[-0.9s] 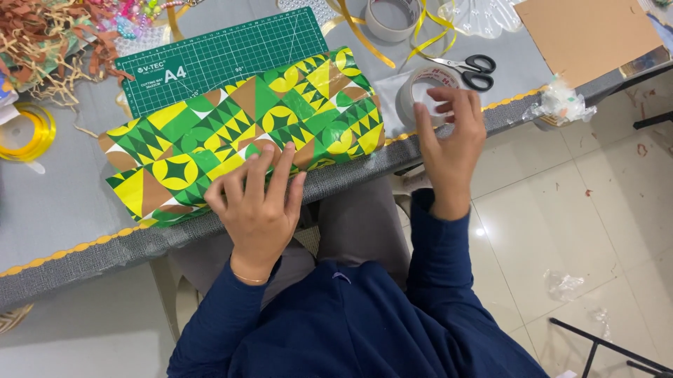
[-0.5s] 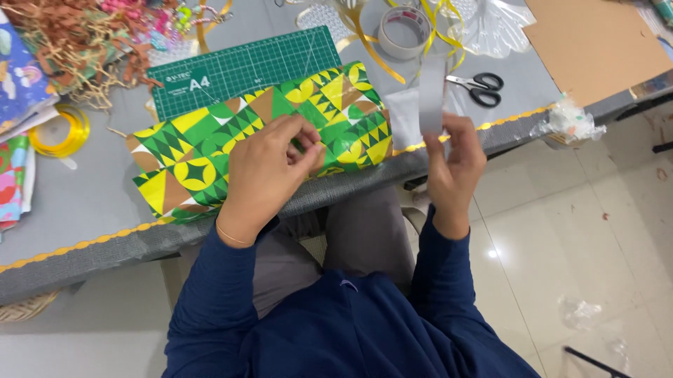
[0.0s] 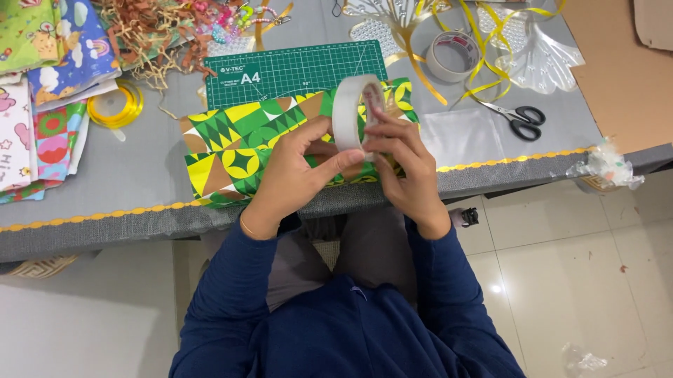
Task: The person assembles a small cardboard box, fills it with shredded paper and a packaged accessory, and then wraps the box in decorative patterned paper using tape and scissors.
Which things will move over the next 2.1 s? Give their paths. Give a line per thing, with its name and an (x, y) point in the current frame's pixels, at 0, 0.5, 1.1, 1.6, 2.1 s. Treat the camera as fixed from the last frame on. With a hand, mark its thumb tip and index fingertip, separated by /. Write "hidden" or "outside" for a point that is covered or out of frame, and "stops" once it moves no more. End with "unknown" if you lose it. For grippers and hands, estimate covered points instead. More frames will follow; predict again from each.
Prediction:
clear tape roll with red-printed core: (357, 113) (338, 108) (342, 109) (351, 113) (346, 114)
left hand: (364, 155)/(355, 139) (354, 149)/(338, 145) (362, 152)/(341, 150) (362, 159)/(349, 116) (357, 157)/(357, 132)
right hand: (373, 147)/(364, 145) (350, 141)/(362, 112) (368, 136)/(372, 127) (382, 138)/(375, 151) (376, 132)/(371, 142)

